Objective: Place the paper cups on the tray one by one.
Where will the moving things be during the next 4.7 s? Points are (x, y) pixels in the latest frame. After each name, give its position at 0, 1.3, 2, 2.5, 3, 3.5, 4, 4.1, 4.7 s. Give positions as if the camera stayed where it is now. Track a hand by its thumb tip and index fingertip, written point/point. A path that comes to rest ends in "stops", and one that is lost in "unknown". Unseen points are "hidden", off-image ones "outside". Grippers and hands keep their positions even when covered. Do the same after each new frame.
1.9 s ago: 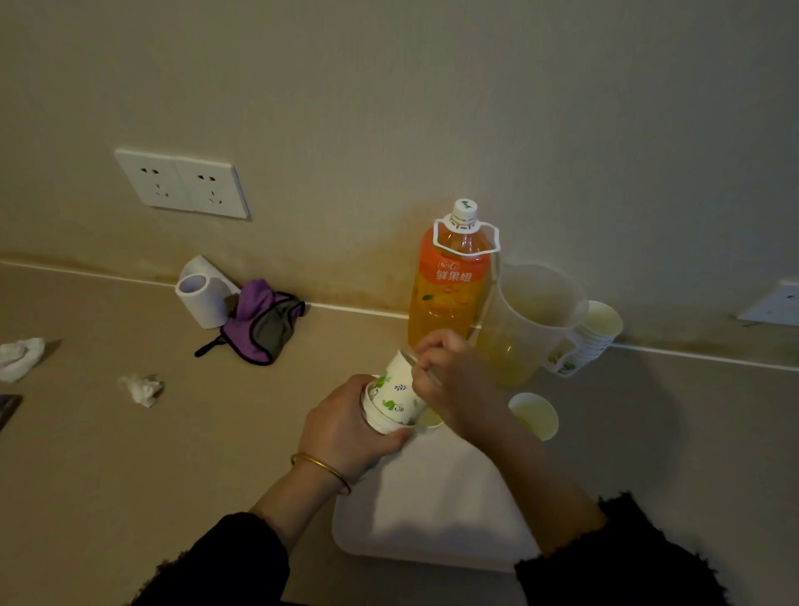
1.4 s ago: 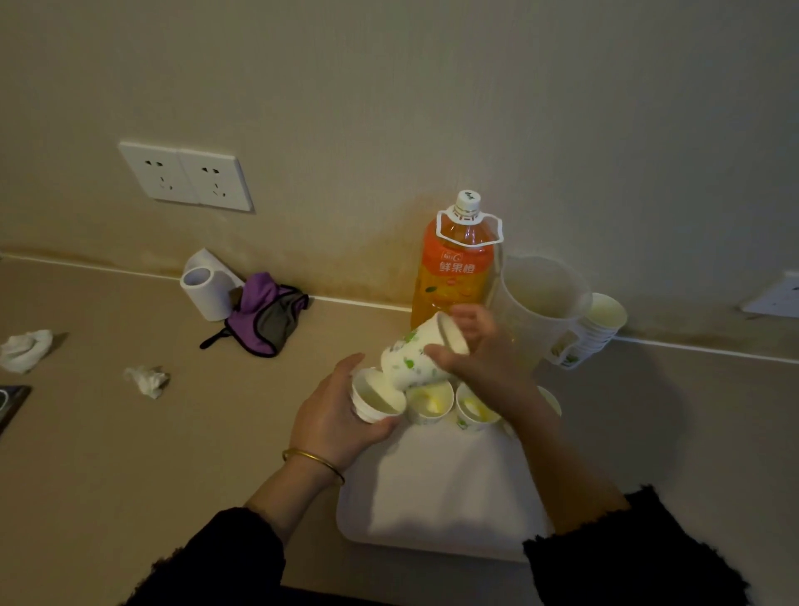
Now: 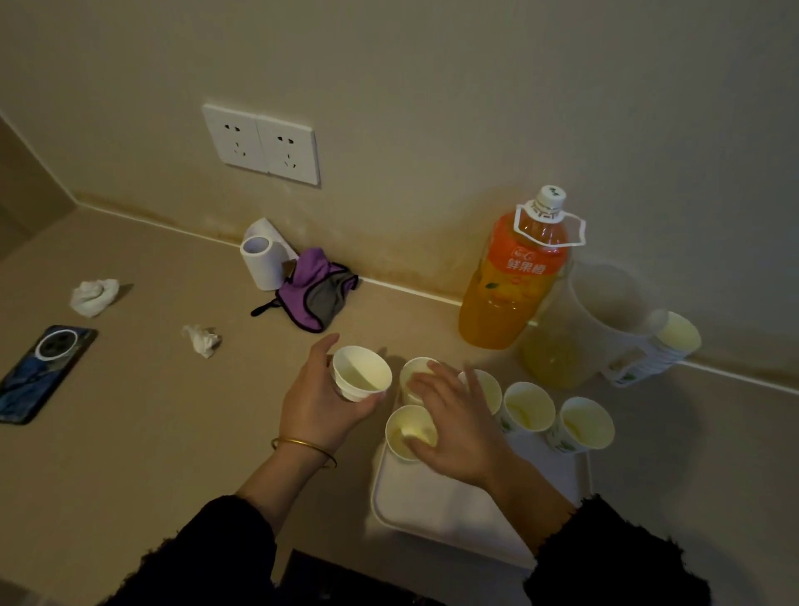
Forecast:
short stack of paper cups, down to its bottom cup: (358, 376) (432, 388) (419, 355) (398, 367) (436, 374) (506, 399) (506, 393) (493, 390) (475, 383)
white paper cup with green print: hidden (462, 367) (503, 443) (467, 452) (482, 457) stops
white paper cup with green print: hidden hidden hidden hidden hidden hidden (531, 393) (528, 387) (630, 411)
left hand: (387, 396)/(338, 336) (472, 407)/(447, 346) (444, 379)/(406, 316) (426, 394)/(385, 325) (462, 408)/(427, 327) (534, 461)/(508, 354) (535, 435)/(517, 364) (533, 424)/(512, 361) (505, 418)/(474, 342)
right hand: (403, 440)/(410, 386) (443, 383)/(457, 331) (503, 473)/(495, 401) (482, 508)/(467, 427) (487, 387)/(488, 369) (515, 377)/(513, 373) (512, 374)/(513, 366) (488, 380)/(500, 351) (583, 407)/(602, 356)

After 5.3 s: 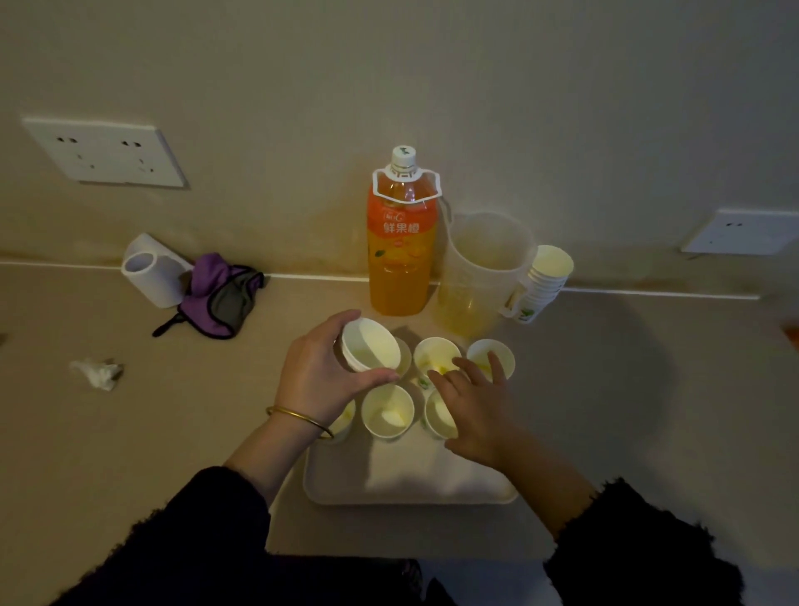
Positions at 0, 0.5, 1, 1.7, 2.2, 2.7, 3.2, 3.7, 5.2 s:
short stack of paper cups, down to its bottom cup: (368, 349) (361, 351) (392, 357) (399, 363) (393, 354) (385, 349) (394, 343) (392, 338) (369, 305)
left hand: (398, 376)/(359, 311) (390, 381)/(354, 313) (415, 403)/(387, 313) (417, 406)/(397, 318) (412, 389)/(393, 318) (412, 381)/(396, 320) (429, 376)/(401, 310) (419, 363)/(401, 310) (410, 322)/(381, 303)
right hand: (444, 434)/(429, 363) (436, 446)/(422, 367) (406, 339)/(401, 331) (418, 341)/(415, 337) (411, 329)/(409, 327) (410, 323)/(398, 318) (402, 314)/(399, 317) (401, 308)/(399, 310) (384, 273)/(391, 286)

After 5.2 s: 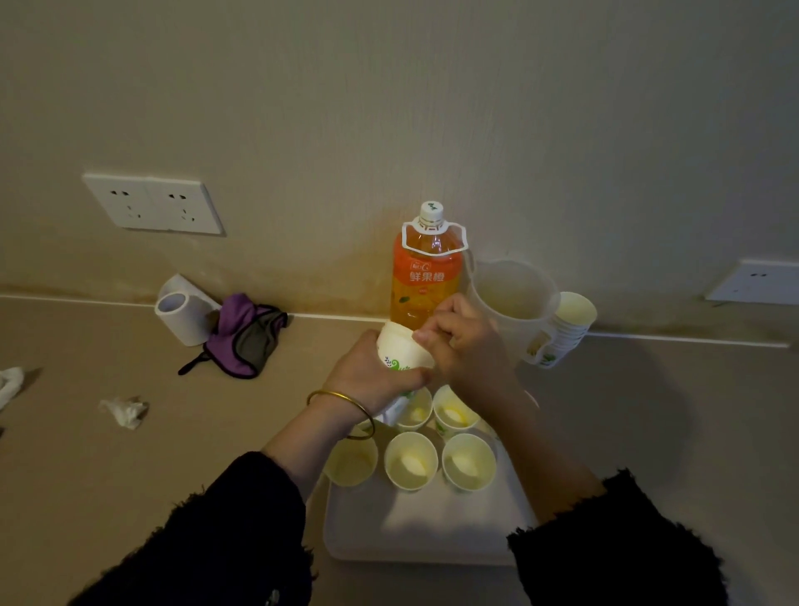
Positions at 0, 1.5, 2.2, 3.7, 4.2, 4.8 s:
short stack of paper cups, down to its bottom cup: (398, 356) (409, 367) (413, 362) (425, 406) (400, 423) (361, 489)
white paper cup with green print: hidden (433, 343) (517, 398) (526, 471) stops
left hand: (439, 375)/(409, 353) (437, 388)/(392, 354) (440, 394)/(407, 340) (443, 449)/(420, 380) (404, 474)/(386, 386) (305, 452)/(307, 435)
right hand: (416, 327)/(421, 338) (444, 316)/(445, 336) (524, 371)/(535, 381) (477, 431)/(501, 387) (393, 457)/(388, 373) (359, 530)/(340, 452)

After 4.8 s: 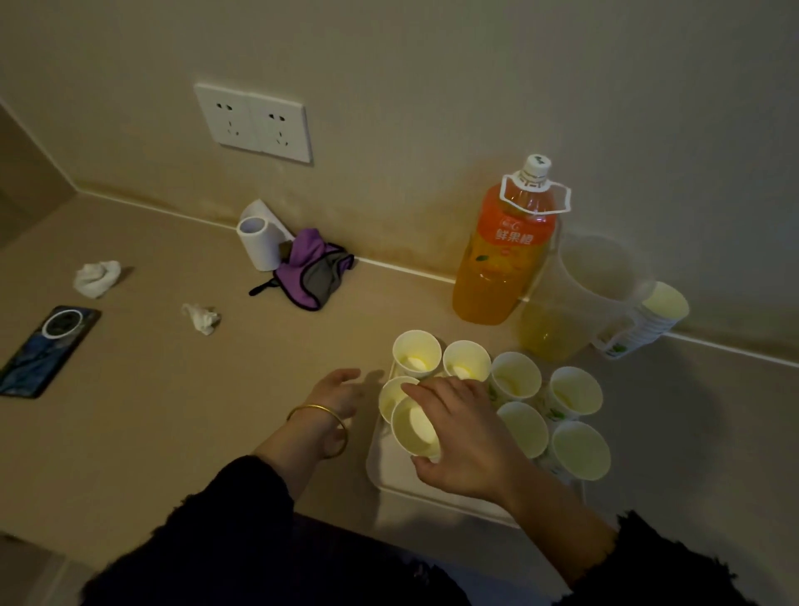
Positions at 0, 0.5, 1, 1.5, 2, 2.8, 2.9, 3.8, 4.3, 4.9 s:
short stack of paper cups, down to its bottom cup: (419, 427) (406, 464) (399, 463) (397, 462) (402, 458) stops
tall stack of paper cups: (649, 317) (649, 317) (649, 317) (649, 317) (649, 317) (649, 317) (653, 313) (655, 315) (774, 268) (566, 216)
left hand: (365, 385)/(367, 370) (385, 398)/(390, 395) (387, 406)/(395, 392) (381, 410)/(392, 395) (387, 409)/(392, 393) (455, 339)/(445, 311) (456, 341)/(447, 313) (457, 353)/(457, 327) (515, 365)/(506, 337) (613, 297)/(558, 191)
right hand: (413, 463)/(404, 389) (412, 503)/(388, 423) (408, 499)/(386, 425) (399, 496)/(380, 424) (418, 430)/(415, 391) (673, 323)/(726, 315) (645, 314)/(693, 309) (632, 316)/(671, 306) (725, 271)/(795, 259) (529, 260)/(623, 157)

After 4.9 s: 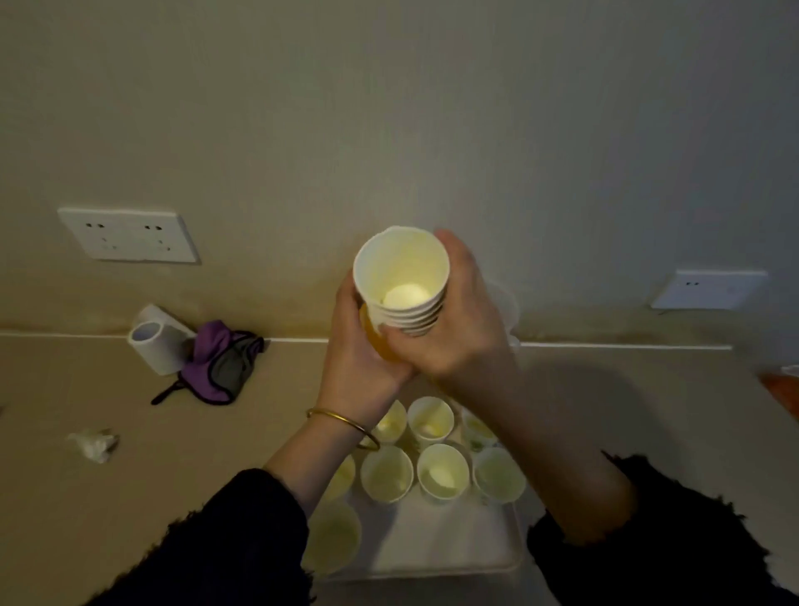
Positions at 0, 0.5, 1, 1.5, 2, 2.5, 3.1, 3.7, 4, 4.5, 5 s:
tall stack of paper cups: (402, 282) (321, 396) (313, 418) (299, 404) (303, 397) (307, 395) (302, 402) (305, 403) (305, 404) (306, 404) (338, 414)
white paper cup with green print: hidden (333, 380) (327, 394) (382, 367) (382, 515) (389, 548) (390, 543) (389, 544) (393, 536) stops
left hand: (446, 342)/(384, 267) (351, 429)/(318, 363) (336, 441)/(315, 374) (322, 429)/(295, 372) (328, 421)/(293, 365) (333, 419)/(296, 363) (328, 426)/(290, 368) (330, 429)/(293, 368) (330, 431)/(293, 370) (331, 430)/(294, 370) (364, 442)/(341, 375)
right hand: (376, 325)/(427, 233) (340, 359)/(335, 368) (329, 372)/(331, 369) (376, 379)/(391, 320) (394, 542)/(362, 483) (413, 599)/(374, 524) (424, 593)/(371, 509) outside/(370, 508) outside/(375, 507) (386, 539)/(369, 488) (320, 419)/(339, 353)

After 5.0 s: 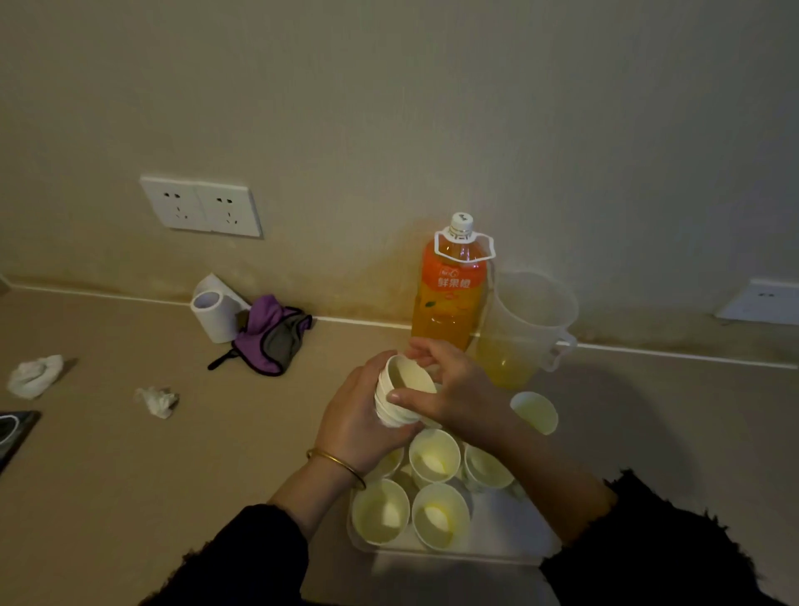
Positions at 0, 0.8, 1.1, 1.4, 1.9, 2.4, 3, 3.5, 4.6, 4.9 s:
tall stack of paper cups: (401, 394) (377, 389) (379, 378) (415, 387) (431, 387) (420, 384) (424, 386) (449, 404) (460, 403) (483, 417)
white paper cup with green print: (409, 380) (410, 357) (469, 351) (517, 432) (517, 520) (502, 525) (510, 523) stops
white paper cup with green print: hidden hidden hidden hidden hidden hidden hidden (460, 395) (575, 420) (614, 495)
left hand: (428, 422)/(405, 356) (407, 407)/(380, 348) (407, 405)/(372, 345) (442, 418)/(410, 350) (455, 416)/(431, 352) (444, 414)/(414, 348) (447, 414)/(423, 351) (478, 444)/(448, 373) (489, 438)/(459, 376) (510, 455)/(481, 387)
right hand: (387, 396)/(405, 334) (412, 349)/(417, 313) (466, 372)/(474, 314) (507, 454)/(507, 380) (529, 605)/(500, 493) (529, 598)/(488, 495) (515, 596)/(479, 495) (436, 405)/(461, 336) (565, 437)/(592, 361) (591, 521)/(610, 431)

